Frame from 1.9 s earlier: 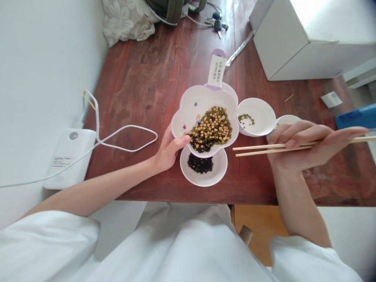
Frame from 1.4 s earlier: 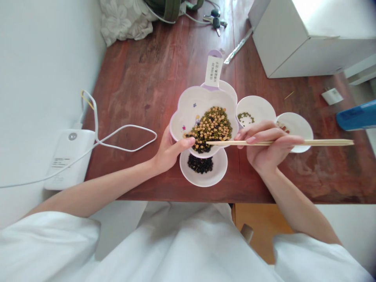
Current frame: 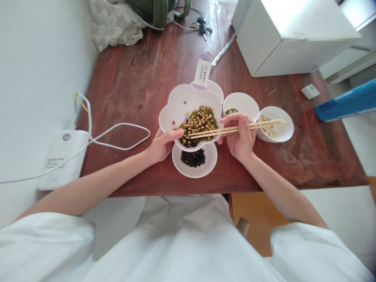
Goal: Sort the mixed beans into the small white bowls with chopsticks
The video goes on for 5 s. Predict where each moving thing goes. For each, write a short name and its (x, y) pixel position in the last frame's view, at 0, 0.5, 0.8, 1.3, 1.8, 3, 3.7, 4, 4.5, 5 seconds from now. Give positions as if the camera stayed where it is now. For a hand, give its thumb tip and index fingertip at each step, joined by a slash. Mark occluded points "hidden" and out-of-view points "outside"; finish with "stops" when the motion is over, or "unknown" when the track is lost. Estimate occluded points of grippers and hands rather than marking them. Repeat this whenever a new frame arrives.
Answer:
pair of wooden chopsticks: (237, 128) (235, 129) (235, 129) (237, 128) (235, 131) (233, 134) (234, 135) (233, 133) (234, 136) (234, 137)
right hand: (244, 114)/(222, 121) (241, 117)/(222, 123) (240, 118)/(222, 121) (239, 119)/(220, 123) (236, 123)/(222, 118) (228, 129)/(226, 111) (226, 131)/(230, 107) (227, 131)/(229, 107) (225, 133)/(228, 110) (226, 136)/(223, 115)

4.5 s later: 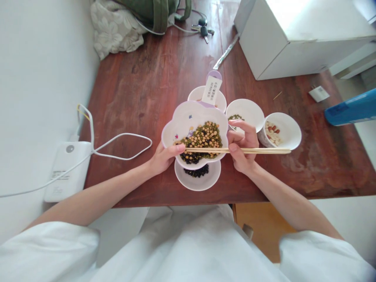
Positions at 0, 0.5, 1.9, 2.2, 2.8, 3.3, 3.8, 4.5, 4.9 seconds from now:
pair of wooden chopsticks: (238, 150) (238, 151) (260, 145) (250, 154) stops
left hand: (184, 145)/(192, 124) (184, 145)/(192, 123) (183, 144)/(193, 124) (186, 148)/(195, 127) (188, 149)/(197, 127) (188, 150)/(199, 129) (189, 155)/(199, 134) stops
right hand: (229, 147)/(232, 124) (230, 150)/(227, 128) (291, 134)/(243, 154) (255, 160)/(235, 153) (248, 166)/(229, 158) (247, 166)/(228, 160) (241, 167)/(224, 162) (240, 160)/(230, 159) (239, 161)/(229, 159)

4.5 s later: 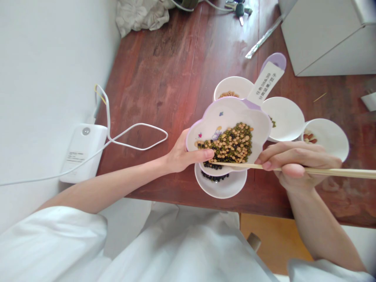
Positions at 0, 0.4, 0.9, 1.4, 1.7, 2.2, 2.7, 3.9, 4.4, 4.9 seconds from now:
pair of wooden chopsticks: (295, 169) (295, 169) (312, 184) (317, 176) (314, 175) (305, 171) (299, 168) (300, 168) (299, 167) (297, 172)
left hand: (214, 155)/(224, 131) (214, 158)/(224, 130) (214, 157)/(222, 133) (212, 156)/(217, 128) (213, 156)/(217, 128) (215, 157)/(218, 129) (220, 159)/(215, 122) (213, 141)/(217, 119) (213, 145)/(215, 119) (213, 145)/(213, 118)
right hand: (284, 174)/(264, 169) (283, 176)/(263, 169) (276, 185)/(261, 176) (276, 175)/(267, 176) (281, 173)/(267, 173) (281, 168)/(266, 169) (281, 164)/(265, 167) (278, 163)/(264, 168) (300, 166)/(270, 168) (280, 170)/(266, 168)

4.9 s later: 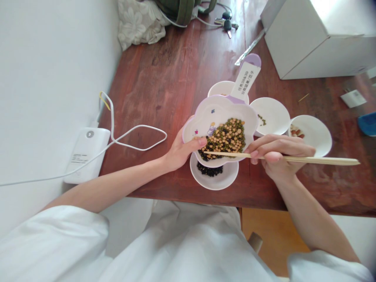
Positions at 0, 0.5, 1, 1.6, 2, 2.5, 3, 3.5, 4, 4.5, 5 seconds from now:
pair of wooden chopsticks: (280, 158) (279, 161) (283, 158) (281, 155) (280, 155) (285, 150) (279, 162) (280, 158) (285, 152) (288, 161) (283, 157)
right hand: (265, 157)/(255, 158) (263, 164)/(249, 159) (264, 161)/(250, 159) (271, 157)/(254, 157) (271, 156)/(254, 157) (294, 145)/(266, 151) (263, 165)/(249, 162) (268, 159)/(251, 162) (288, 149)/(262, 155) (268, 159)/(254, 162) (267, 158)/(252, 162)

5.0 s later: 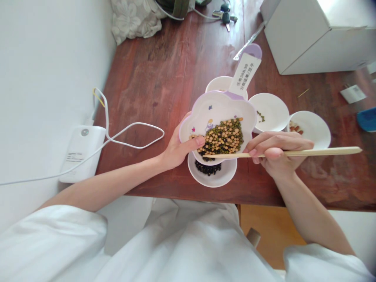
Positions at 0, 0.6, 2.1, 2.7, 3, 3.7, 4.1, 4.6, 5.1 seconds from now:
pair of wooden chopsticks: (281, 154) (281, 151) (278, 150) (278, 151) (278, 150) (279, 150) (286, 146) (292, 149) (288, 148)
right hand: (265, 155)/(250, 159) (272, 153)/(253, 155) (280, 149)/(254, 155) (272, 154)/(252, 156) (273, 153)/(253, 156) (273, 153)/(253, 155) (295, 142)/(264, 153) (287, 145)/(261, 153) (281, 148)/(257, 155)

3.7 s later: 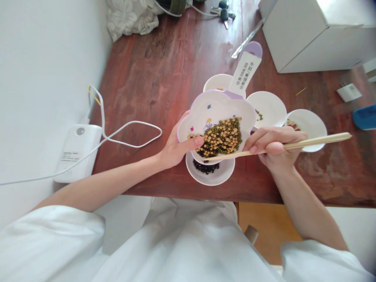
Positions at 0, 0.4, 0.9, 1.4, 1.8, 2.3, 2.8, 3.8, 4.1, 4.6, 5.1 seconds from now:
pair of wooden chopsticks: (276, 148) (284, 144) (289, 147) (285, 146) (283, 145) (282, 145) (289, 142) (288, 151) (289, 149) (287, 149) (285, 147)
right hand: (271, 151)/(251, 154) (292, 140)/(262, 151) (284, 143)/(259, 151) (279, 146)/(255, 153) (289, 141)/(258, 151) (284, 142)/(257, 152) (306, 132)/(268, 147) (277, 152)/(251, 154) (282, 151)/(254, 155) stops

